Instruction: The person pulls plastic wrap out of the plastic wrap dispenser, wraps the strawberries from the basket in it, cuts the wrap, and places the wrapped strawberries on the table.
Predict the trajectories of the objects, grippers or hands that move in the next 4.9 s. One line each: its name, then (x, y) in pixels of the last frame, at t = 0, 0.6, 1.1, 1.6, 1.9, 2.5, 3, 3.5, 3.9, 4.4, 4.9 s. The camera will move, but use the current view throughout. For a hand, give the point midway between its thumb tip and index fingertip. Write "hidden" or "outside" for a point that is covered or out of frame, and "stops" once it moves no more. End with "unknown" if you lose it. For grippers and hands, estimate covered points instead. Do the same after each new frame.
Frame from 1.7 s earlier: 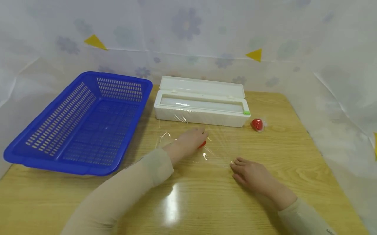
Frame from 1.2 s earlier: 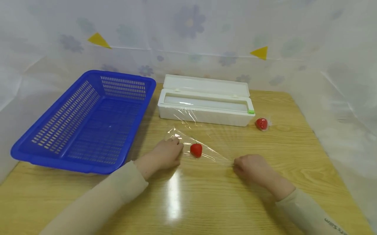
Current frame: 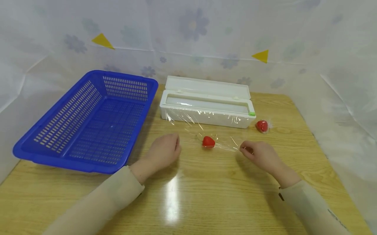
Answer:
red strawberry: (208, 142) (210, 137) (210, 137) (210, 137) (210, 137) (209, 135) (209, 137) (208, 137) (209, 136) (210, 129) (209, 126)
clear plastic wrap sheet: (207, 133) (209, 129) (208, 129) (208, 130) (209, 131) (209, 128) (208, 129) (208, 129) (208, 128) (209, 125) (208, 122)
left hand: (179, 145) (184, 125) (182, 125) (188, 129) (203, 138) (198, 134) (199, 137) (199, 137) (199, 135) (199, 129) (197, 131)
right hand: (243, 151) (242, 135) (238, 134) (236, 133) (225, 137) (217, 136) (218, 137) (218, 139) (218, 135) (219, 129) (214, 132)

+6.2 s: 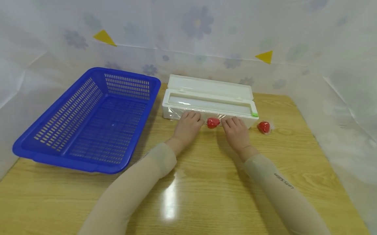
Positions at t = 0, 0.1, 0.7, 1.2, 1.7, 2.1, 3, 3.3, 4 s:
clear plastic wrap sheet: (212, 120) (212, 120) (212, 122) (213, 123) (210, 123) (210, 123) (198, 119) (204, 121) hidden
left hand: (201, 122) (201, 122) (202, 124) (203, 126) (200, 125) (201, 120) (256, 113) (260, 117) unknown
right hand: (225, 120) (225, 120) (237, 127) (239, 132) (242, 123) (251, 120) (252, 123) (256, 124) unknown

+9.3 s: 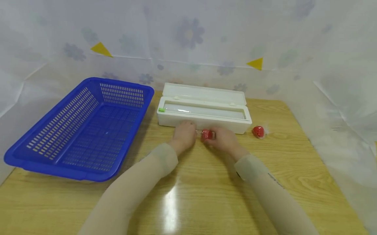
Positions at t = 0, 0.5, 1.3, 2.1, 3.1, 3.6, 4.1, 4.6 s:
red strawberry: (207, 134) (205, 130) (206, 132) (208, 133) (208, 132) (204, 132) (208, 131) (243, 126)
clear plastic wrap sheet: (205, 134) (205, 129) (206, 133) (208, 135) (208, 132) (204, 131) (207, 130) (242, 126)
left hand: (196, 131) (201, 127) (207, 123) (209, 123) (209, 124) (204, 124) (208, 124) (196, 120)
right hand: (208, 137) (207, 134) (216, 140) (212, 130) (211, 124) (209, 127) (212, 126) (248, 120)

